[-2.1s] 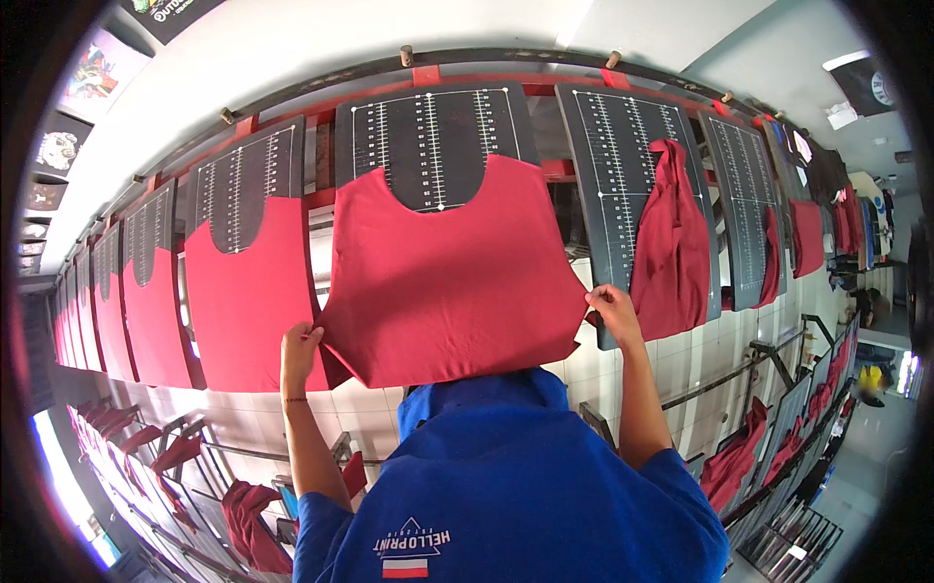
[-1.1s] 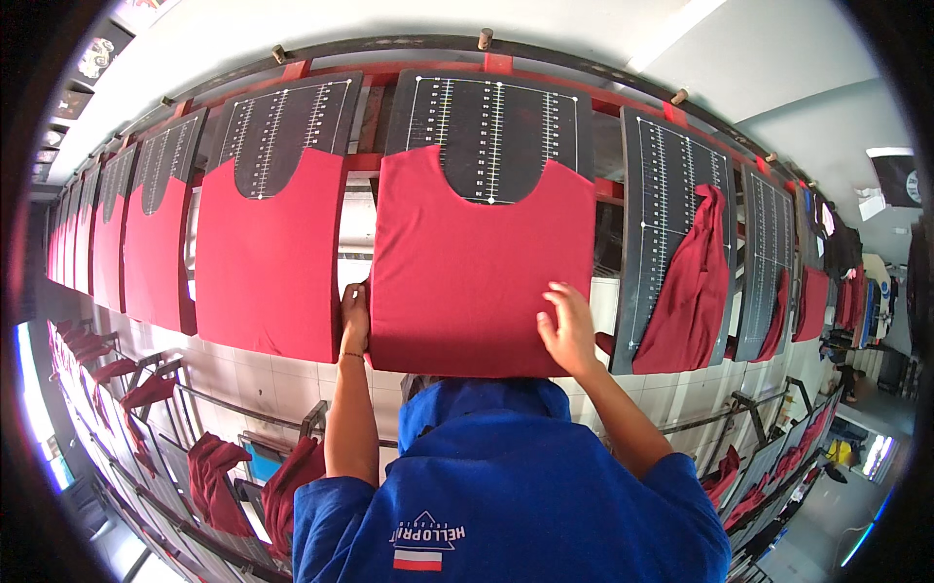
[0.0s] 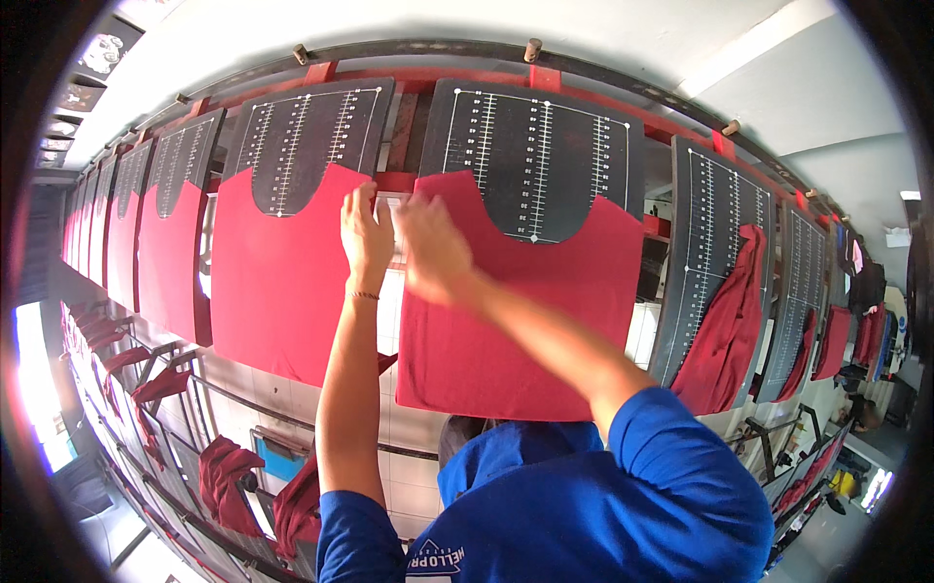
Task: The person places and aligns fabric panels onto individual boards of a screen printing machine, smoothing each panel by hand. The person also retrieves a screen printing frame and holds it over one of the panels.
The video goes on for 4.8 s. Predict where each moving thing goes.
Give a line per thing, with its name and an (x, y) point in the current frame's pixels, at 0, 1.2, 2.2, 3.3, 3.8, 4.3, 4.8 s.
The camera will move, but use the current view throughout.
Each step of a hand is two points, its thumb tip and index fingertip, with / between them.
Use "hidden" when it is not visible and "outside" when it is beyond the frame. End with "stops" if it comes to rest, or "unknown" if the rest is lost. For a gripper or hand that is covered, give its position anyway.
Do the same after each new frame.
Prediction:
red fabric shirt panel: (725, 332) (719, 344) (752, 440) (712, 328) (680, 331) (695, 355) (697, 356)
left hand: (381, 200)/(372, 184) (616, 412)/(625, 373) (694, 486)/(701, 439) (603, 401)/(592, 383) (600, 364)/(619, 360) (628, 390)/(623, 374) (684, 257)/(683, 257)
right hand: (393, 254)/(410, 207) (690, 399)/(692, 396) (807, 459)/(811, 433) (766, 375)/(758, 371) (728, 383)/(716, 373) (737, 399)/(739, 395) (758, 289)/(759, 287)

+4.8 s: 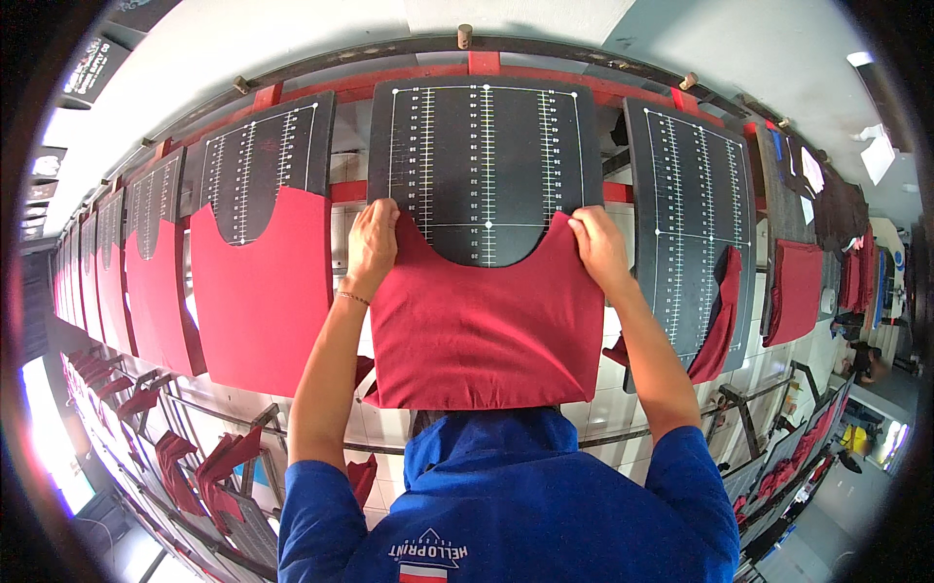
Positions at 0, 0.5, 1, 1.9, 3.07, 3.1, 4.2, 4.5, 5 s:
red fabric shirt panel: (486, 328) (487, 307) (486, 306) (487, 311) (481, 311) (476, 310) (505, 311) stops
left hand: (394, 211)/(393, 211) (409, 173)/(403, 170) (434, 217)/(432, 185) (345, 331)/(344, 332) (369, 352)/(383, 349) (371, 354)/(384, 351) (455, 345)/(421, 313) (457, 266)/(426, 234) (669, 377)/(671, 353)
right hand: (571, 222)/(576, 220) (570, 179)/(575, 177) (549, 206)/(565, 177) (617, 329)/(617, 331) (480, 285)/(494, 241) (461, 302)/(472, 257) (546, 227)/(559, 176) (541, 434)/(527, 409) (716, 351)/(721, 352)

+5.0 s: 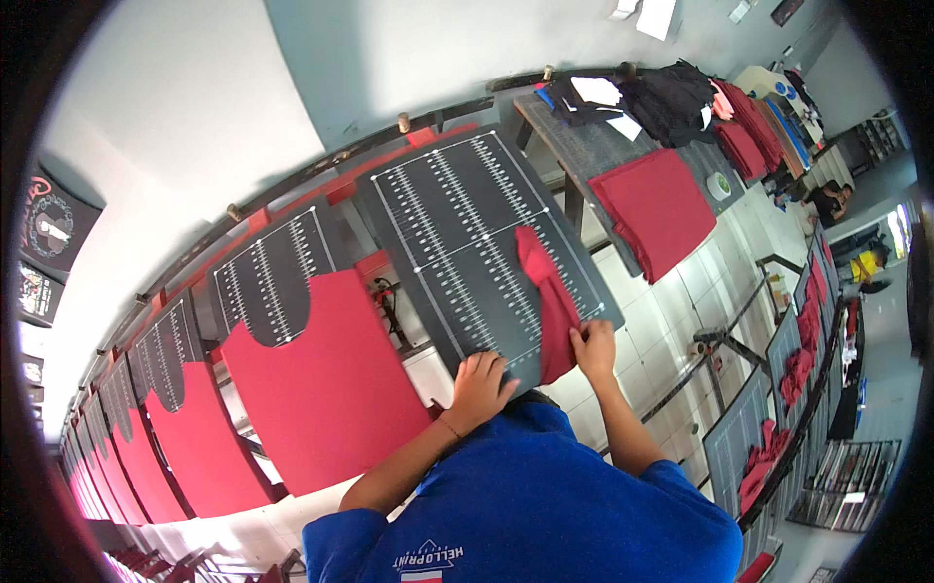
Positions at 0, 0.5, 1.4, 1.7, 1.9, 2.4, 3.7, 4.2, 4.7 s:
red fabric shirt panel: (553, 306) (590, 302) (519, 279) (531, 276) (580, 233) (746, 121) (494, 285) (505, 318) (515, 305)
left hand: (517, 384)/(507, 361) (533, 277)/(529, 292) (497, 290)/(501, 256) (462, 253)/(470, 235) (322, 134)/(319, 168) (98, 121)/(92, 184) (438, 415)/(453, 407) (463, 450)/(464, 445) (446, 296)/(437, 282)
right hand: (575, 327)/(584, 324) (610, 250)/(600, 252) (504, 304)/(502, 281) (567, 323)/(557, 303) (693, 167)/(687, 151) (825, 153)/(823, 118) (612, 310)/(599, 314) (628, 340)/(626, 341) (552, 238)/(549, 216)

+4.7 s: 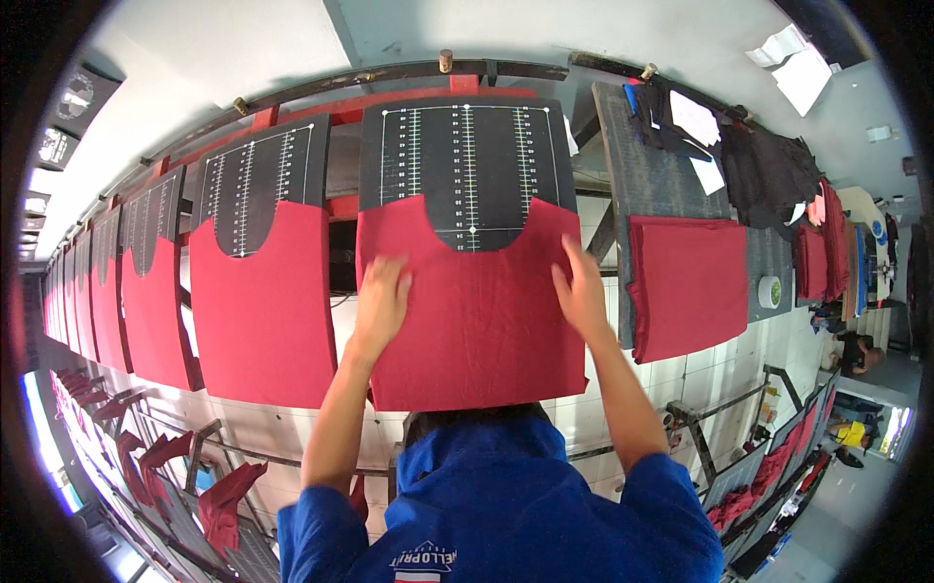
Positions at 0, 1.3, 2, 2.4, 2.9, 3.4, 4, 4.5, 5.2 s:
left hand: (406, 278)/(403, 258) (430, 222)/(422, 191) (376, 203)/(363, 200) (354, 278)/(366, 270) (350, 347)/(340, 348) (364, 357)/(351, 346) (391, 440)/(393, 436) (440, 375)/(408, 348) (425, 232)/(392, 200)
right hand: (557, 266)/(566, 240) (524, 239)/(527, 205) (577, 218)/(573, 216) (599, 279)/(584, 275) (602, 353)/(597, 355) (484, 380)/(476, 338) (389, 213)/(391, 167) (508, 294)/(494, 248) (426, 431)/(416, 391)

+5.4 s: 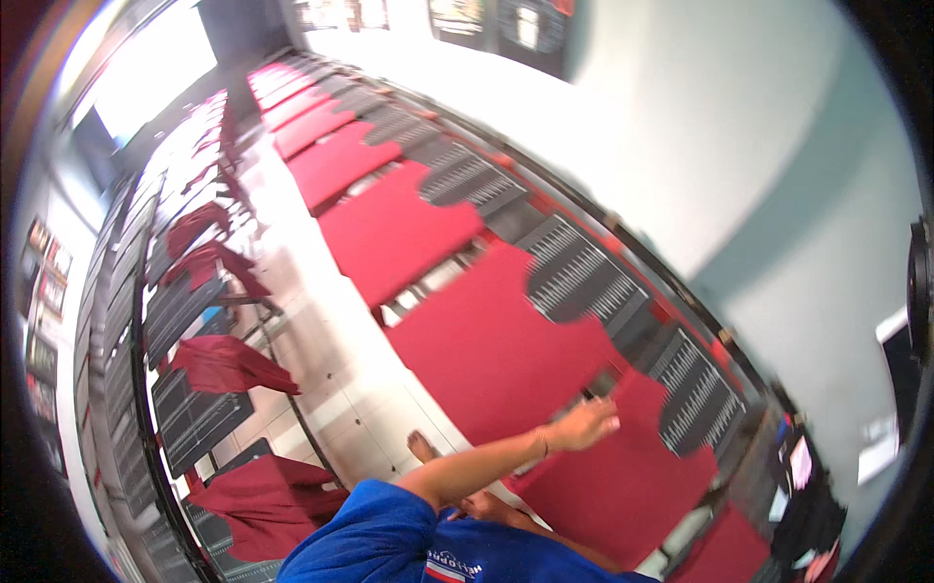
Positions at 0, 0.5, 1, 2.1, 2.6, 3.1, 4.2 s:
left hand: (616, 424)/(616, 406) (274, 328)/(277, 330) (213, 213)/(219, 216) (226, 147)/(227, 152) (238, 101)/(237, 105) (233, 107)/(234, 111) (212, 103)/(211, 106)
right hand: (454, 503)/(455, 491) (406, 315)/(412, 306) (304, 210)/(316, 199) (245, 120)/(250, 121) (263, 108)/(269, 109) (238, 91)/(242, 92) (224, 87)/(225, 89)

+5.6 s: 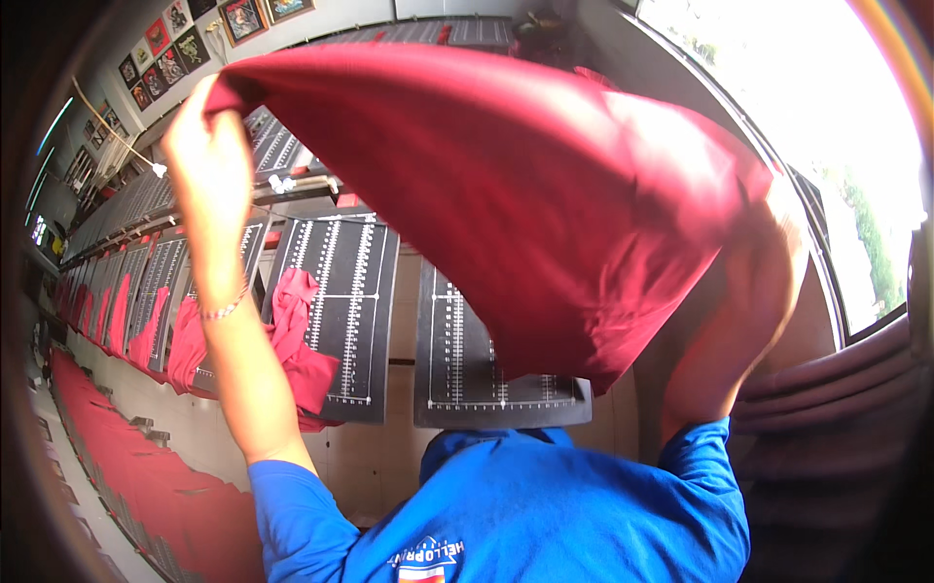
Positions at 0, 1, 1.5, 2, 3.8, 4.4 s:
red fabric shirt panel: (540, 197) (479, 223) (499, 342) (495, 353) (498, 370) (496, 365)
left hand: (228, 106)/(241, 73) (229, 272)/(232, 275) (377, 441)/(379, 424) (397, 420)/(402, 431) (444, 279)/(443, 277) (440, 270)/(435, 268)
right hand: (778, 223)/(755, 176) (782, 193)/(779, 181) (623, 430)/(620, 419) (593, 407)/(587, 408) (558, 285)/(561, 281) (552, 271)/(558, 272)

